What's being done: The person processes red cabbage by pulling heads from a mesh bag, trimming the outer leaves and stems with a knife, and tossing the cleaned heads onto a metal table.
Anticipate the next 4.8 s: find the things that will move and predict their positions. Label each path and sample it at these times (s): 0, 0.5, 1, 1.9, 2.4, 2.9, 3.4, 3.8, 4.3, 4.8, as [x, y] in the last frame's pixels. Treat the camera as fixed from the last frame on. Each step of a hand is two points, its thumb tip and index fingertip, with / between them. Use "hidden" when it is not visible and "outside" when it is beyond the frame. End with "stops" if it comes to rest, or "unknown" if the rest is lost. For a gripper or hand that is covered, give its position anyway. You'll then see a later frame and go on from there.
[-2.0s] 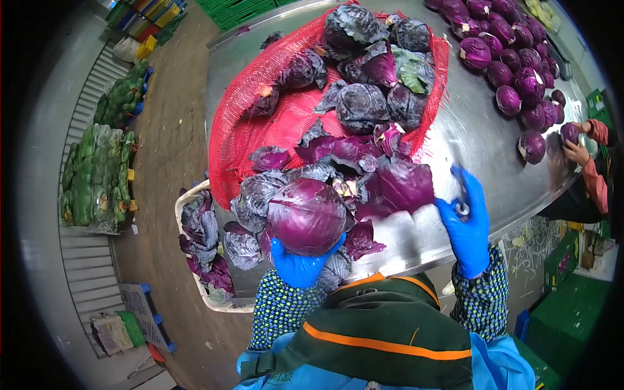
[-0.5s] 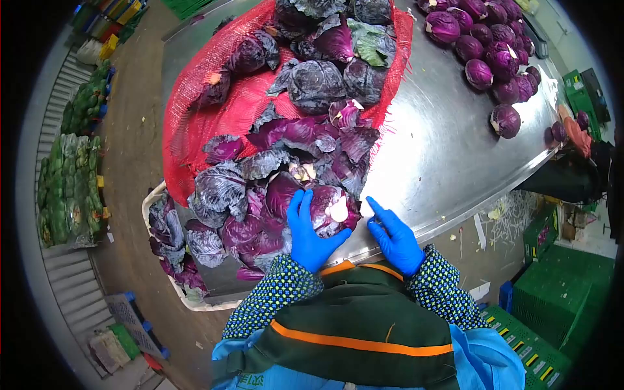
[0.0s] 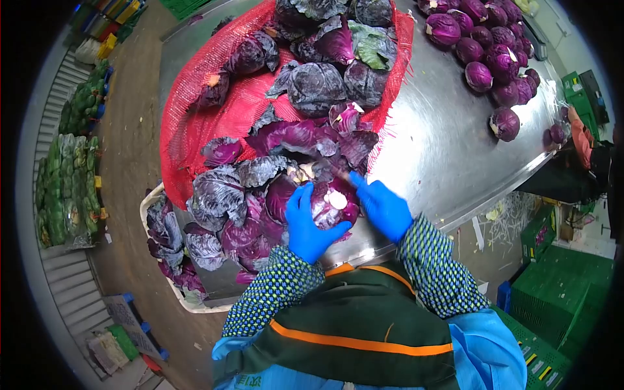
curved knife with red handle: [346, 177] [360, 167] [376, 210] [330, 226] [358, 230] [334, 240] [398, 186] [365, 199] [408, 168] [419, 183]
red cabbage head: [330, 205] [295, 234] [321, 230] [320, 248] [298, 230] [314, 247] [309, 238] [293, 228] [279, 229] [324, 257]
left hand: [344, 226]/[308, 184] [316, 273]/[257, 210] [340, 270]/[283, 201] [338, 287]/[292, 217] [321, 269]/[253, 204] [335, 286]/[287, 219] [328, 279]/[259, 214] [324, 277]/[231, 209] [223, 244]/[269, 207] [320, 299]/[310, 216]
right hand: [362, 199]/[350, 177] [353, 191]/[358, 175] [358, 240]/[354, 212] [363, 238]/[350, 218] [374, 242]/[363, 218] [360, 250]/[348, 223] [380, 203]/[375, 194] [343, 238]/[337, 213] [394, 193]/[396, 182] [399, 195]/[399, 192]

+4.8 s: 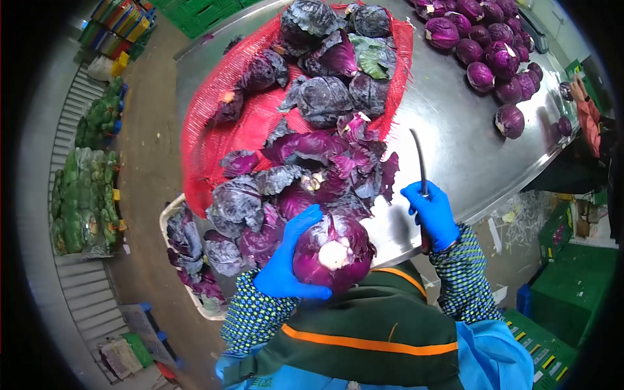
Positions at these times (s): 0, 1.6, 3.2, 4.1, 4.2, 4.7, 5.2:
curved knife with red handle: [423, 183] [362, 199] [376, 205] [372, 229] [402, 187] [461, 218] [451, 171]
red cabbage head: [332, 253] [316, 220] [272, 245] [279, 209] [263, 208] [464, 180] [517, 138]
left hand: [330, 294]/[318, 216] [334, 258]/[314, 235] [275, 247]/[303, 214] [300, 237]/[310, 210] [263, 217]/[305, 208] [278, 154]/[251, 136] [221, 102]/[216, 110]
right hand: [404, 196]/[405, 193] [355, 222]/[353, 192] [389, 222]/[391, 203] [349, 262]/[345, 247] [380, 247]/[372, 233] [482, 187]/[470, 177] [444, 165]/[436, 162]

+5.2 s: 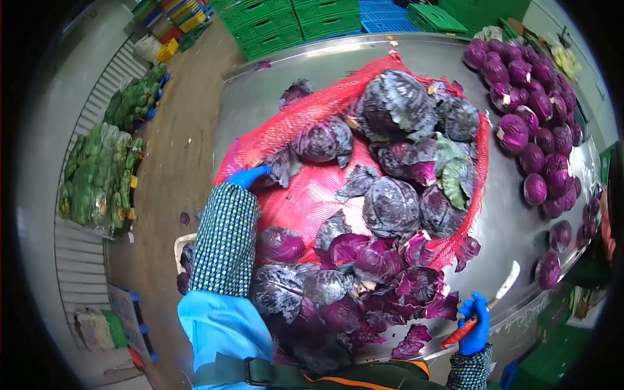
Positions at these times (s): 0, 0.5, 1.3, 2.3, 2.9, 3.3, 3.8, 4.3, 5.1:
curved knife with red handle: [486, 307] [430, 309] [410, 315] [419, 328] [405, 305] [387, 331] [369, 347] [379, 327] outside
red cabbage head: [271, 168] [375, 330] [401, 331] [366, 362] [377, 351] [359, 360] [337, 361] [347, 350] [344, 328]
left hand: [275, 173]/[265, 172] [375, 350]/[373, 305] [396, 341]/[382, 302] [366, 366]/[356, 341] [380, 349]/[353, 329] [369, 360]/[344, 335] [343, 358]/[307, 339] [365, 349]/[323, 329] [356, 335]/[329, 301]
right hand: [482, 302]/[476, 295] [405, 330]/[419, 301] [408, 323]/[415, 318] [407, 351]/[415, 330] [401, 322]/[404, 310] [381, 346]/[390, 336] [361, 357]/[366, 353] [367, 340]/[378, 325] outside/[425, 386]

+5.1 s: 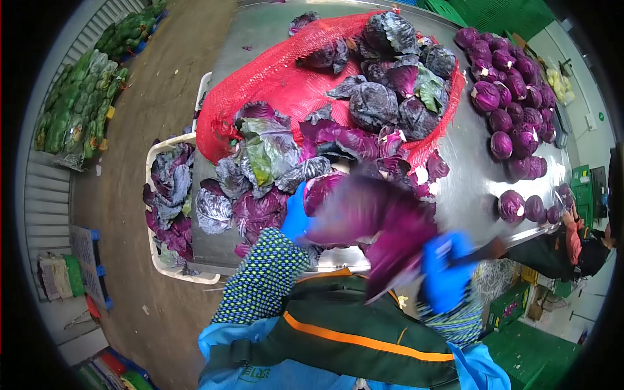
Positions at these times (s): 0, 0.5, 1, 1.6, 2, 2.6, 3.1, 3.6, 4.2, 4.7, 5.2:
curved knife with red handle: [473, 256] [385, 223] [387, 207] [384, 199] [452, 170] [412, 217] [351, 204] [374, 187] [398, 184] [457, 182] [437, 209]
red cabbage head: [326, 198] [354, 223] [361, 223] [351, 232] [305, 221] [351, 215] [352, 215] [349, 230] [351, 196] [291, 205] [316, 208]
left hand: [335, 216]/[309, 180] [357, 255]/[334, 203] [361, 255]/[341, 205] [347, 266]/[328, 212] [283, 218]/[319, 192] [348, 248]/[328, 195] [355, 243]/[328, 198] [354, 260]/[335, 213] [342, 248]/[326, 208] [329, 244]/[334, 214] [328, 225]/[345, 214]
right hand: [424, 232]/[429, 225] [390, 237]/[386, 220] [394, 237]/[396, 212] [372, 216]/[374, 211] [432, 184]/[431, 181] [406, 224]/[419, 207] [371, 229]/[362, 207] [372, 208]/[382, 190] [373, 211]/[380, 186] [448, 167]/[451, 160] [427, 205]/[424, 203]

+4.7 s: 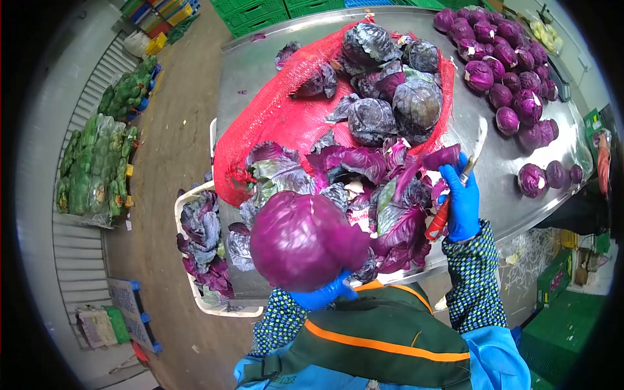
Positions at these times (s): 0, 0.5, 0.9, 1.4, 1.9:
curved knife with red handle: [462, 178] [450, 208] [498, 199] [535, 219] [531, 171]
red cabbage head: [300, 241] [321, 240] [489, 231] [548, 197] [561, 163]
red cabbage with gray outer leaves: [371, 121] [371, 121] [371, 121] [361, 124] [366, 137]
left hand: [346, 266]/[349, 237] [342, 249]/[359, 235] [460, 251]/[458, 193] [372, 103]/[346, 102] [365, 134]/[351, 109]
right hand: [449, 167]/[451, 157] [439, 207]/[436, 205] [462, 242]/[464, 210] [552, 217]/[548, 213] [531, 164]/[528, 161]

